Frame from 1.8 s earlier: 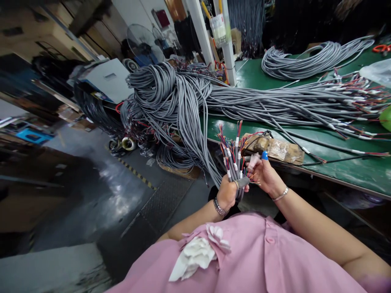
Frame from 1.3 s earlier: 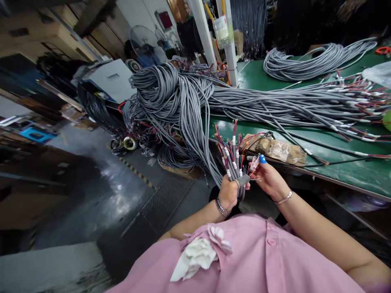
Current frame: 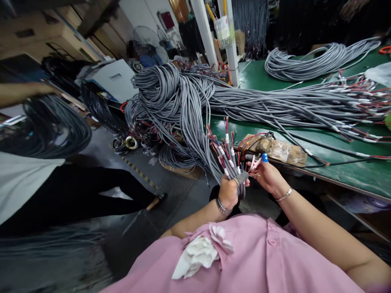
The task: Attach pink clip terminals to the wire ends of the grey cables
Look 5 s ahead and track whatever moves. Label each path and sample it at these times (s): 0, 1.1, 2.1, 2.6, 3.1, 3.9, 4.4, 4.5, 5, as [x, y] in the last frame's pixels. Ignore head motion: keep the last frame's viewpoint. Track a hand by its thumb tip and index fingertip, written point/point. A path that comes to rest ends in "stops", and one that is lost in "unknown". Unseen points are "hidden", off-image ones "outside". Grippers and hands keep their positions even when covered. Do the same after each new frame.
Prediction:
bundle of grey cables: [232, 166] [229, 165] [232, 169] [232, 168] [231, 174] [234, 171] [231, 173] stops
left hand: [246, 173]/[244, 176] [243, 171]/[242, 174] [246, 174]/[243, 176] [246, 175]/[243, 176] [245, 181]/[243, 184] [247, 181]/[246, 184] [245, 182]/[243, 186] [243, 180]/[242, 185] [242, 180]/[241, 184]
right hand: [262, 155]/[252, 162] [261, 157]/[255, 161] [261, 155]/[255, 159] [262, 156]/[255, 160] [257, 172]/[251, 178] [253, 184]/[252, 181] [245, 179]/[248, 181] [245, 180]/[248, 182] [249, 179]/[248, 179]

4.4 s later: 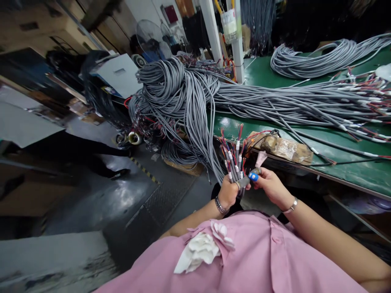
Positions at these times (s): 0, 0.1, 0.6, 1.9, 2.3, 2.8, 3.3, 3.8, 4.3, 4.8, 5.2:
bundle of grey cables: [236, 169] [235, 168] [235, 169] [239, 164] [239, 163] [240, 165] [235, 163] [235, 161] [237, 163] [238, 170] [244, 175]
left hand: [250, 179]/[248, 183] [248, 177]/[246, 181] [247, 176]/[246, 181] [253, 173]/[251, 177] [253, 172]/[251, 176] [254, 173]/[251, 178] [250, 170]/[249, 174] [250, 169]/[249, 172] [251, 169]/[249, 174] [251, 179]/[249, 181] [255, 188]/[253, 190]
right hand: [250, 176]/[252, 178] [250, 176]/[253, 179] [253, 176]/[253, 176] [268, 155]/[260, 162] [267, 155]/[260, 159] [270, 153]/[260, 159] [267, 154]/[260, 158] [267, 153]/[257, 158] [268, 152]/[258, 157] [258, 176]/[257, 178] [252, 179]/[253, 183]

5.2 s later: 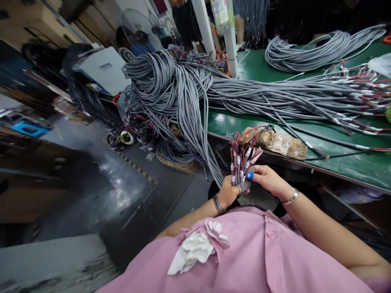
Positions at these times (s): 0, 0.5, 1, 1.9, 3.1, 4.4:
bundle of grey cables: [239, 172] [232, 167] [226, 165] [235, 160] [230, 160] [233, 166]
left hand: [251, 184]/[249, 186] [245, 175]/[244, 179] [241, 171]/[241, 177] [249, 167]/[248, 173] [247, 166]/[246, 171] [249, 175]/[247, 172]
right hand: [247, 175]/[249, 180] [248, 174]/[249, 176] [263, 162]/[257, 169] [264, 148]/[254, 153] [264, 148]/[253, 155] [268, 174]/[262, 171]

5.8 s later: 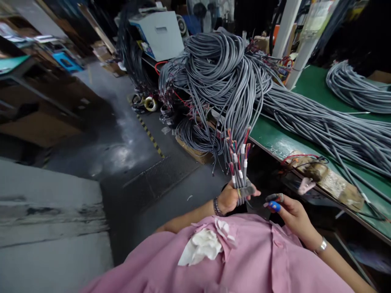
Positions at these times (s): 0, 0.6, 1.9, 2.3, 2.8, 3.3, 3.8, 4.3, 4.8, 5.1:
bundle of grey cables: [239, 175] [267, 188] [277, 189] [267, 186] [275, 191] [276, 191] [274, 189] [278, 191] [287, 184] [288, 182]
left hand: [253, 190]/[251, 194] [283, 212]/[275, 208] [295, 209]/[285, 208] [284, 201]/[278, 203] [289, 208]/[281, 210] [290, 208]/[283, 212] [292, 209]/[285, 213] [294, 209]/[286, 211] [303, 206]/[293, 208] [305, 203]/[296, 205]
right hand: [272, 206]/[268, 205] [281, 206]/[282, 208] [296, 204]/[292, 205] [290, 203]/[288, 205] [292, 203]/[288, 203] [292, 204]/[288, 204] [306, 202]/[299, 203] [297, 206]/[293, 207] [324, 190]/[303, 192] [323, 186]/[304, 189]

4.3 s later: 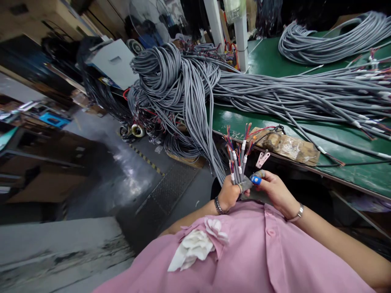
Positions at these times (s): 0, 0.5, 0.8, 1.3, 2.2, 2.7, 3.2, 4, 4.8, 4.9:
bundle of grey cables: [237, 171] [239, 162] stops
left hand: [252, 182]/[250, 186] [254, 177]/[250, 182] [257, 174]/[253, 178] [258, 174]/[254, 179] [256, 172]/[253, 178] [256, 174]/[253, 178] [256, 172]/[254, 179] stops
right hand: [253, 178]/[254, 181] [277, 156]/[262, 164] [272, 152]/[261, 161] [272, 152]/[260, 159] [266, 155]/[262, 161] [269, 153]/[262, 161] [270, 154]/[261, 159] [269, 155]/[262, 159] [272, 154]/[262, 161] [273, 152]/[260, 158]

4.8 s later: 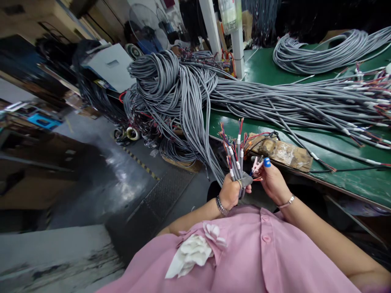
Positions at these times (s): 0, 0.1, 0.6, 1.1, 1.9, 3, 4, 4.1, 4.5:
right hand: [267, 159]/[257, 166] [267, 158]/[255, 164] [266, 157]/[256, 162] [264, 160]/[256, 162] [263, 157]/[248, 161] [266, 158]/[256, 162] stops

